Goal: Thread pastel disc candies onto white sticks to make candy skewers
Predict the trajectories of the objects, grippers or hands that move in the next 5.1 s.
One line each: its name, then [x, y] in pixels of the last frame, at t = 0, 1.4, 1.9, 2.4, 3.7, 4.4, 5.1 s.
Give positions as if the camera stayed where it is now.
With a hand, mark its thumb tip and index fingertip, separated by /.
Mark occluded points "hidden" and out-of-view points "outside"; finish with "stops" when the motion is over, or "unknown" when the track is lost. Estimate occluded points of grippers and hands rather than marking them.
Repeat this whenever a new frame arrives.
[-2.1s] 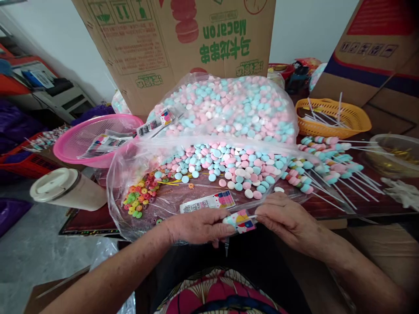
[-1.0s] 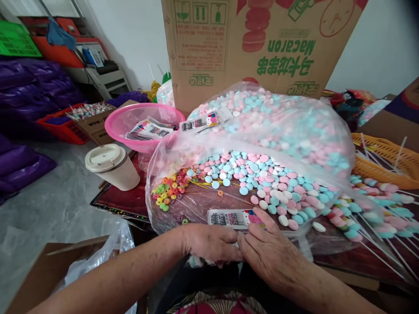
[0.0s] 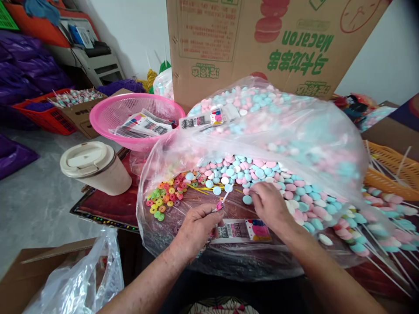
wrapped candy skewer: [208, 223] [208, 227] [207, 228] [207, 229] [245, 267] [245, 278] [278, 244]
gold twist tie: hidden hidden hidden hidden [249, 227] [261, 244] hidden
left hand: [225, 213]/[222, 225] [222, 210]/[219, 216] [219, 208]/[216, 212] [220, 209]/[217, 212] [264, 239]/[263, 254] [272, 251]/[258, 227] [308, 269]/[298, 300]
right hand: [253, 191]/[248, 194] [246, 193]/[243, 196] [245, 186]/[241, 189] [245, 194]/[241, 197] [261, 237]/[255, 202] [262, 249]/[264, 268] [287, 262]/[290, 280]

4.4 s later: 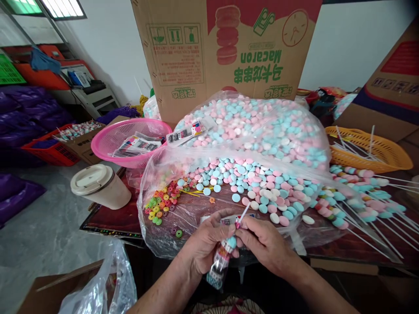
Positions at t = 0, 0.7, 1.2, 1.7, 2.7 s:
wrapped candy skewer: [224, 253] [243, 219] [288, 229] hidden hidden
printed clear candy wrapper: [227, 223] [227, 223] [227, 223] [248, 221] [246, 216]
left hand: [239, 226]/[236, 213] [255, 229]/[260, 259] [284, 263]/[280, 261] [240, 214]/[236, 215] [231, 212]/[228, 214]
right hand: [236, 228]/[239, 244] [250, 232]/[257, 247] [302, 244]/[294, 233] [352, 279]/[341, 271] [267, 225]/[259, 226]

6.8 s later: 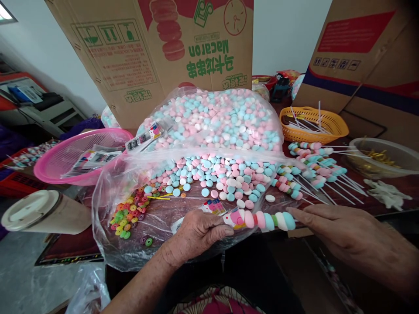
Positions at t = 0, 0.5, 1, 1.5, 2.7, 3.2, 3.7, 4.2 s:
pastel candy skewer: [267, 221] [258, 222] [251, 226] [250, 232] [237, 233] [237, 228] [237, 230] [238, 232]
printed clear candy wrapper: [232, 221] [228, 223] [228, 229] [232, 235] [224, 230] [225, 228] [225, 230] [228, 236]
left hand: [231, 231]/[221, 238] [236, 238]/[231, 206] [243, 239]/[234, 234] [246, 249]/[241, 234] [219, 232]/[216, 223] [223, 229]/[220, 222] [223, 230]/[220, 223] [247, 264]/[231, 240]
right hand: [327, 218]/[287, 212] [313, 217]/[274, 211] [299, 221]/[270, 217] [289, 225]/[268, 229] [265, 233]/[254, 240] [266, 228]/[253, 232] unknown

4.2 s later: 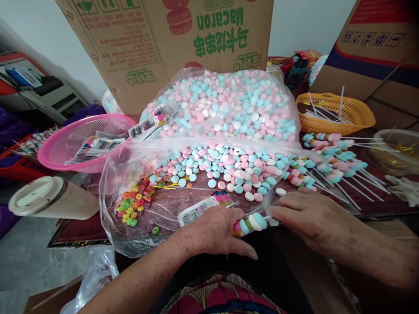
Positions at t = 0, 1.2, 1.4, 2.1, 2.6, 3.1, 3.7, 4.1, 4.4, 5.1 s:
pastel candy skewer: [249, 225] [235, 226] [236, 235] [232, 230] [219, 241] [207, 239] [187, 257] [166, 243] [152, 234] [154, 243]
printed clear candy wrapper: [237, 229] [230, 226] [232, 236] [232, 230] [219, 243] [207, 239] [187, 257] [177, 252] [170, 249] [154, 243]
left hand: [259, 257]/[241, 232] [244, 247]/[235, 234] [249, 259]/[243, 247] [243, 243]/[244, 232] [225, 232]/[226, 247] [217, 231]/[219, 244] [205, 230]/[214, 237] [198, 251]/[196, 251] [154, 237]/[161, 241] [160, 215]/[162, 220]
right hand: [282, 212]/[274, 221] [264, 218]/[263, 227] [259, 226]/[259, 236] [250, 224]/[229, 205] [242, 217]/[234, 196] [231, 214]/[232, 225] [213, 220]/[203, 214] [206, 248]/[210, 258] [167, 206]/[173, 218] [185, 199]/[191, 205]

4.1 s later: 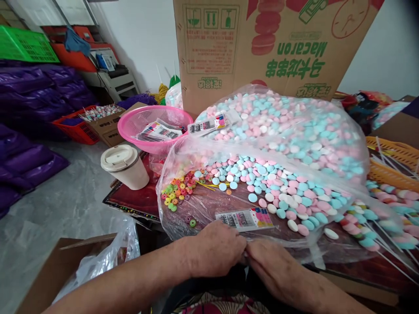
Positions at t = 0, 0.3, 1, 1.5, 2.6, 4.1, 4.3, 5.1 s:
pastel candy skewer: [216, 236] [202, 222] [205, 231] [232, 242] [242, 256] [279, 221] [279, 244] [257, 244]
printed clear candy wrapper: [227, 250] [220, 244] [205, 231] [232, 242] [240, 258] [279, 218] [279, 244] [260, 245]
gold twist tie: hidden hidden [237, 198] [262, 209] [242, 222] [277, 239] hidden hidden
left hand: [242, 258]/[237, 256] [206, 226]/[208, 232] [215, 207]/[213, 213] [245, 217]/[241, 223] [258, 235]/[252, 246] [237, 196]/[277, 220] [251, 212]/[282, 270] [256, 226]/[281, 265]
right hand: [251, 258]/[252, 269] [220, 201]/[222, 215] [240, 201]/[241, 209] [268, 220]/[258, 199] [253, 239]/[242, 233] [283, 238]/[292, 261] [289, 242]/[295, 267] [271, 255]/[264, 265]

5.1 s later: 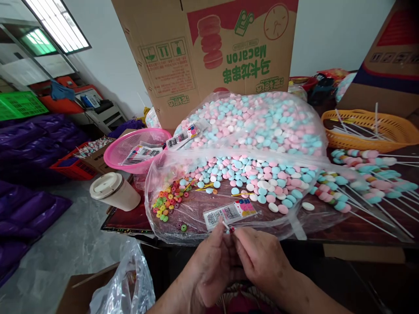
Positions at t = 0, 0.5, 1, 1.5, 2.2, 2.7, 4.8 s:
pastel candy skewer: [228, 231] [206, 216] hidden hidden hidden hidden hidden
printed clear candy wrapper: [230, 232] [205, 213] hidden hidden hidden hidden hidden
printed clear candy wrapper: [229, 214] [229, 214] [239, 208] [242, 207] [233, 203] [234, 203] [247, 200]
left hand: [224, 216]/[248, 244] [217, 230]/[223, 235] [242, 214]/[238, 211] [233, 206]/[233, 208] [231, 215]/[230, 212] [235, 215]/[233, 212] [231, 202]/[239, 203]
right hand: [240, 238]/[238, 249] [231, 257]/[235, 272] unknown

